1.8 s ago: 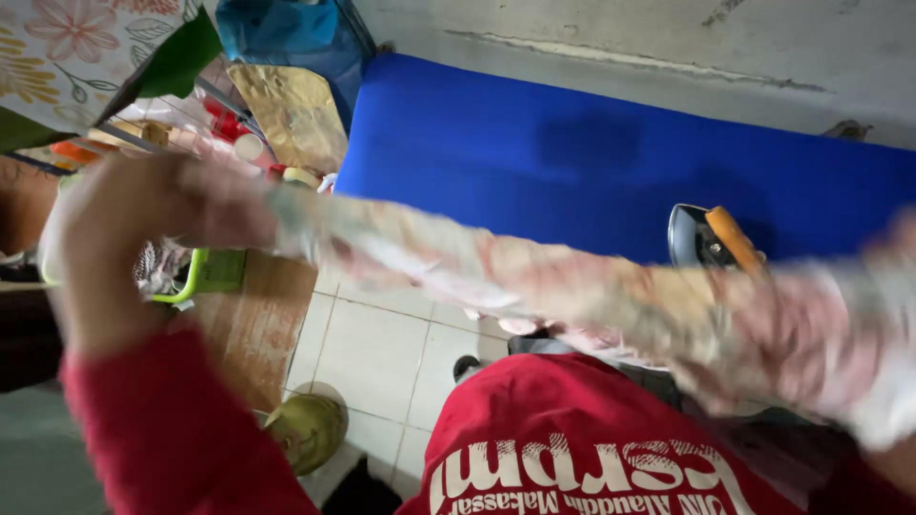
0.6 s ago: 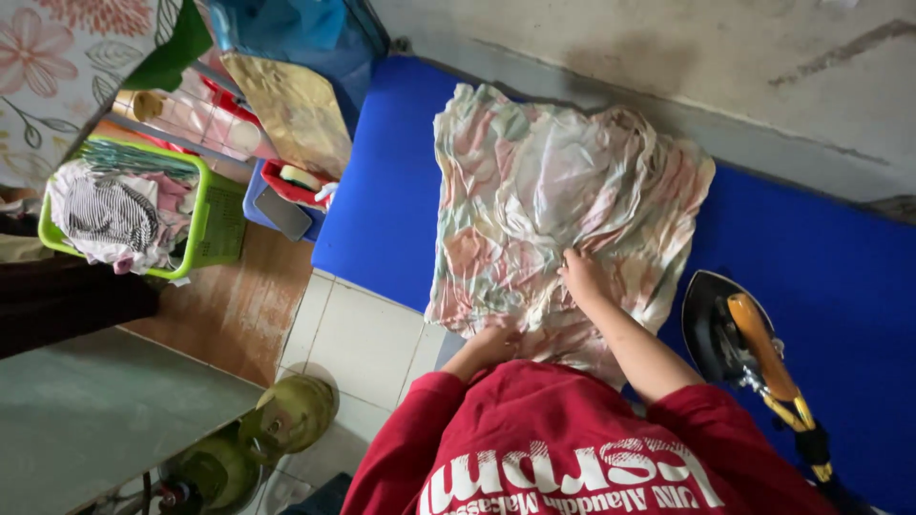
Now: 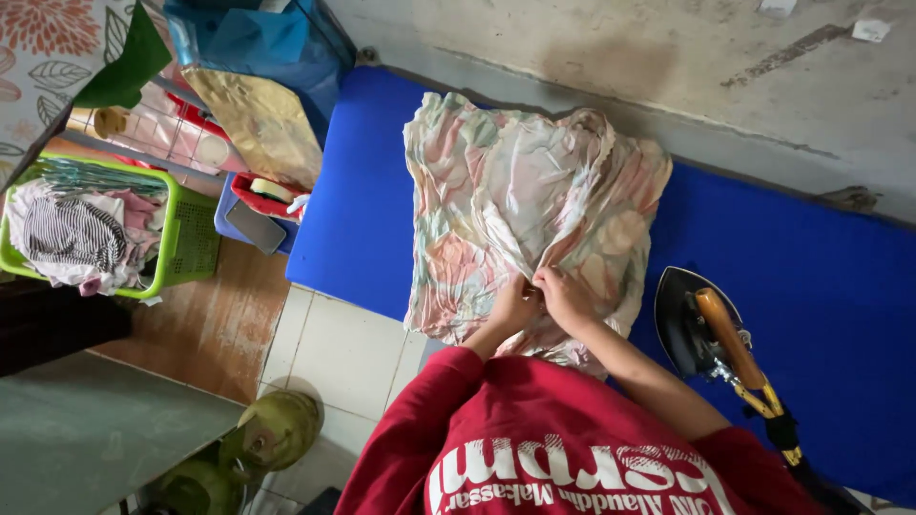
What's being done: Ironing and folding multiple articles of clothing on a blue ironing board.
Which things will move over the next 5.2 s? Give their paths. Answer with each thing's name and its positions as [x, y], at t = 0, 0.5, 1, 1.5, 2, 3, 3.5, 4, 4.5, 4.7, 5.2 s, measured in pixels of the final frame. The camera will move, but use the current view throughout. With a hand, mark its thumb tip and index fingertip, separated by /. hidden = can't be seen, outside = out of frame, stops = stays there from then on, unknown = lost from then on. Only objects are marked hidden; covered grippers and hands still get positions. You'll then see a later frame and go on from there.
pastel tulip-print dress: [530, 229] [524, 209] [522, 214] [534, 226] [569, 283] [577, 227] [575, 275] [573, 266] [612, 175] [539, 296] [534, 295]
left hand: [541, 295]/[532, 288] [522, 280]/[518, 279] [522, 323]/[515, 320] [449, 270]/[417, 244] [420, 202]/[428, 194] [434, 249]/[418, 237] [394, 297]/[389, 301] [390, 217]/[390, 194] [278, 128]/[284, 113] [326, 296]/[327, 287] [348, 343]/[349, 343]
right hand: [538, 279]/[539, 278] [528, 267]/[532, 263] [592, 191]/[593, 189] [593, 249]/[641, 232] [740, 264]/[731, 235] [654, 299]/[657, 302] [717, 408]/[726, 409] [777, 291]/[769, 297] unknown

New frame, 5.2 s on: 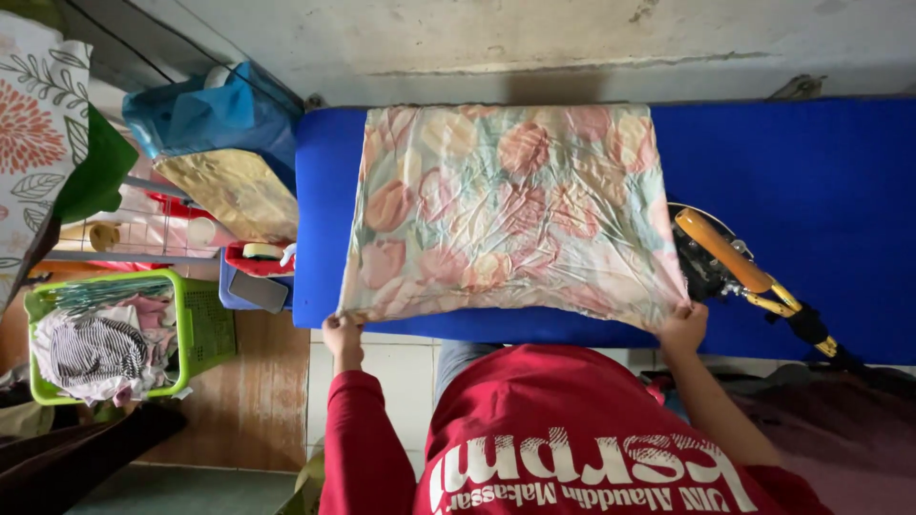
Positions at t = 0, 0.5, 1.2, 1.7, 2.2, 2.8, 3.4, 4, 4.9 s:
pastel tulip-print dress: [512, 215] [523, 196] [531, 200] [514, 206] [502, 214] [525, 216] [514, 214] [500, 185] [487, 119]
iron with wooden handle: [711, 253] [711, 253] [711, 253] [711, 253] [711, 253] [711, 253] [711, 253] [703, 153] [584, 141]
left hand: [341, 304]/[342, 304] [353, 289]/[349, 288] [366, 292]/[361, 283] [402, 316]/[384, 301] [333, 351]/[332, 350] [347, 346]/[341, 340] [365, 337]/[356, 337] [337, 294]/[337, 290] [329, 268]/[323, 271]
right hand: [683, 298]/[685, 301] [655, 299]/[668, 294] [657, 312]/[664, 322] [637, 302]/[642, 281] [638, 281]/[650, 290] [692, 301]/[696, 301] [670, 307]/[680, 299] [732, 189]/[752, 179] [617, 232]/[611, 223]

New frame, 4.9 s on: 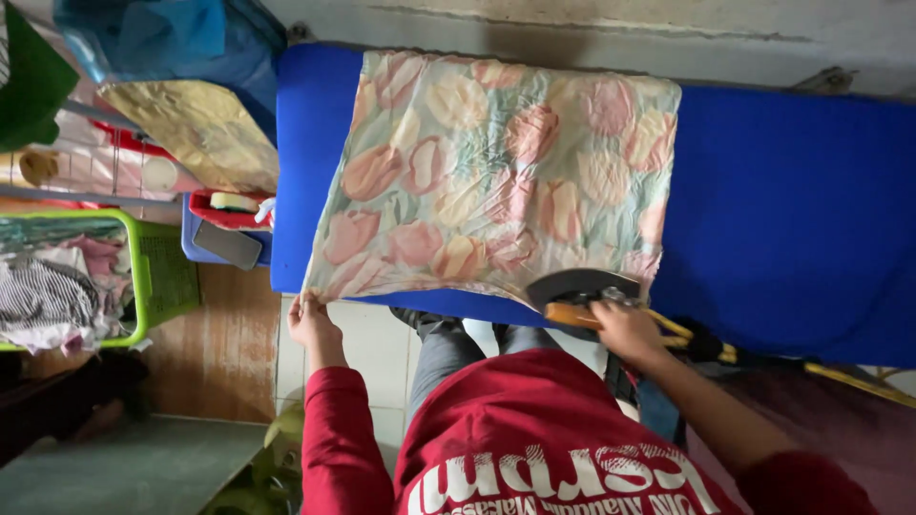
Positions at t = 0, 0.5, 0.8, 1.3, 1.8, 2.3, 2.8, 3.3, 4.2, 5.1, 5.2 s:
pastel tulip-print dress: [494, 179] [497, 189] [499, 169] [522, 167] [541, 163] [547, 175] [522, 202] [524, 192] [519, 206] [506, 223] [506, 217]
iron with wooden handle: [582, 298] [611, 220] [495, 254] [449, 126] [381, 127] [264, 253] [614, 305] [502, 223] [414, 299] [752, 326] [752, 326]
left hand: [304, 289]/[297, 290] [302, 287]/[300, 287] [298, 279]/[300, 282] [317, 267]/[321, 266] [328, 259]/[330, 257] [294, 260]/[295, 259] [331, 270]/[309, 262] [319, 264]/[317, 260] [324, 262]/[309, 249] [292, 283]/[286, 279] [297, 284]/[290, 279]
right hand: [604, 316]/[600, 305] [648, 235]/[662, 236] [563, 279]/[570, 275] [558, 163]/[565, 155] [498, 160]/[507, 148] [368, 256]/[368, 256] [651, 310]/[669, 306] [577, 226]/[588, 208] [494, 290]/[496, 290] [682, 328]/[716, 324] [638, 317]/[674, 320]

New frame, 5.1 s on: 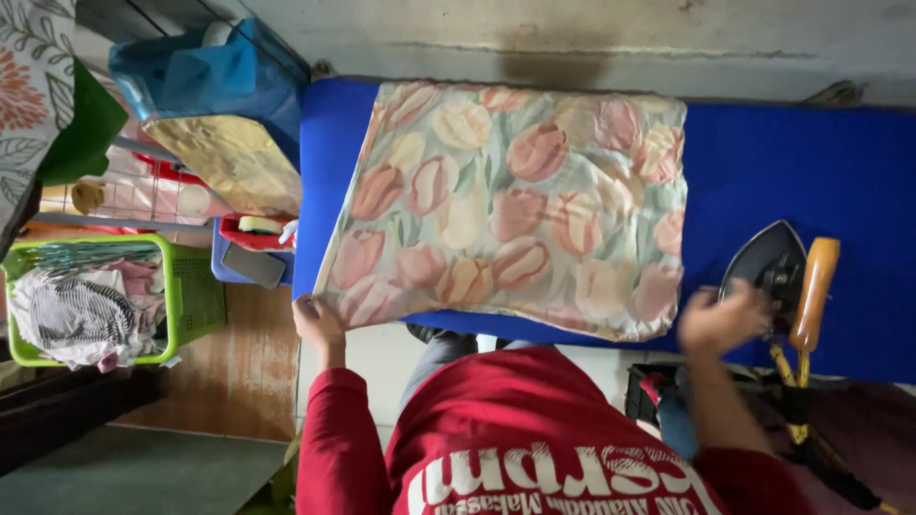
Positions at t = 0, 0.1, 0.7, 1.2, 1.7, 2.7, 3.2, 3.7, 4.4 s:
pastel tulip-print dress: [512, 207] [515, 204] [531, 244] [529, 269] [541, 279] [512, 268] [514, 259] [507, 237] [547, 254]
iron with wooden handle: [780, 282] [780, 282] [780, 282] [780, 282] [780, 282] [603, 355] [647, 237] [634, 307] [519, 322]
left hand: [313, 297]/[308, 294] [318, 298]/[311, 294] [356, 395]/[351, 392] [379, 366]/[367, 361] [373, 403]/[370, 405] [353, 368]/[352, 372] [353, 370]/[352, 374] [349, 363]/[352, 366] [365, 345]/[369, 340]
right hand: [714, 294]/[749, 284] [665, 289]/[704, 287] [699, 371]/[715, 382] [678, 352]/[702, 351] [713, 400]/[720, 407] [622, 345]/[623, 321] [661, 235]/[673, 218] [653, 314]/[660, 305] [546, 319]/[543, 307]

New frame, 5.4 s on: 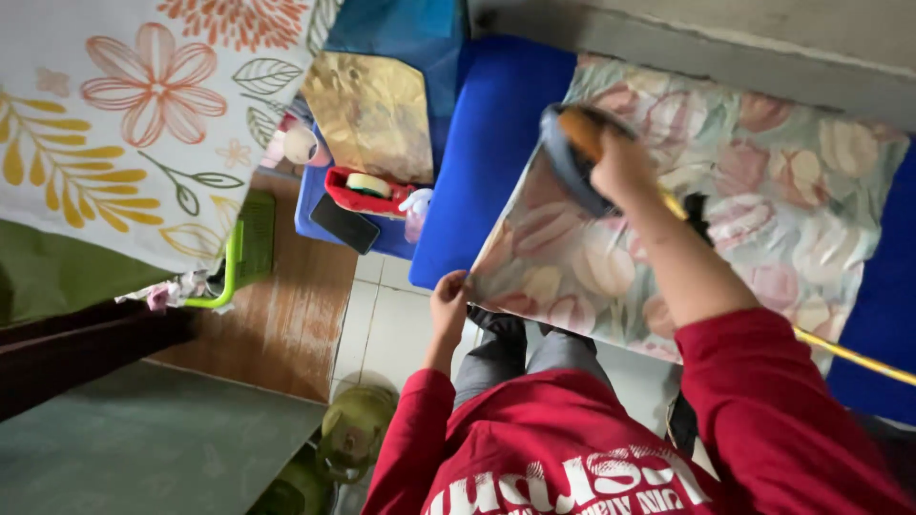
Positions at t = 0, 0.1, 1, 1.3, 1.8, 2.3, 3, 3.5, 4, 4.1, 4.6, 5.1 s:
pastel tulip-print dress: [701, 207] [689, 230] [625, 235] [633, 218] [620, 220] [617, 228] [634, 249] [641, 251] [639, 240] [645, 234] [649, 197] [652, 200]
iron with wooden handle: [587, 154] [553, 214] [832, 276] [864, 296] [874, 292] stops
left hand: [467, 289]/[464, 278] [458, 288]/[457, 278] [458, 291]/[449, 289] [459, 284]/[454, 286] [444, 285]/[435, 280] [425, 323]/[418, 316] [471, 309]/[465, 307] [452, 312]/[448, 314] [457, 317]/[455, 304] [466, 300]/[463, 281] [478, 257]/[472, 235] [471, 236]/[469, 231]
right hand: [600, 167]/[599, 150] [566, 217]/[563, 211] [891, 311]/outside outside [757, 316]/[761, 316] [757, 399]/[751, 399] [741, 380]/[750, 388] [762, 406]/[756, 409] [761, 402]/[770, 395] [775, 386]/[789, 378] [747, 337]/[766, 334] [758, 348]/[761, 352]

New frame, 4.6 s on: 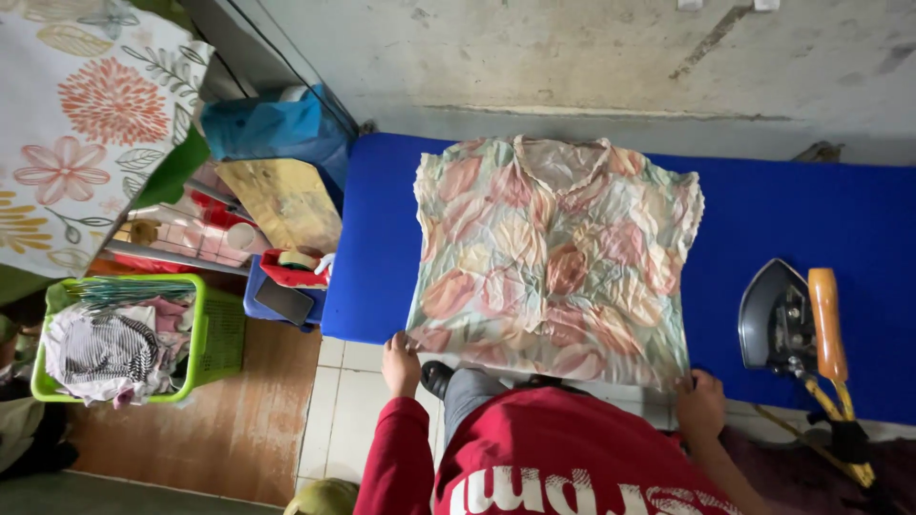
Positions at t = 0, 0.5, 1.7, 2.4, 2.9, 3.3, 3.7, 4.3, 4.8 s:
pastel tulip-print dress: [552, 265] [557, 267] [563, 244] [559, 227] [555, 249] [565, 243] [557, 235] [535, 231] [541, 233]
left hand: [411, 347]/[402, 328] [401, 328]/[399, 324] [404, 319]/[402, 316] [422, 219]/[419, 207] [443, 176]/[441, 171] [426, 136]/[416, 137] [504, 161]/[504, 146] [484, 257]/[488, 239] [458, 402]/[456, 400]
right hand: [677, 377]/[693, 370] [693, 385]/[697, 389] [698, 366]/[703, 375] [688, 235]/[692, 231] [658, 162]/[661, 152] [702, 136]/[711, 142] [605, 140]/[607, 130] [669, 141]/[670, 124] [704, 166]/[706, 151]

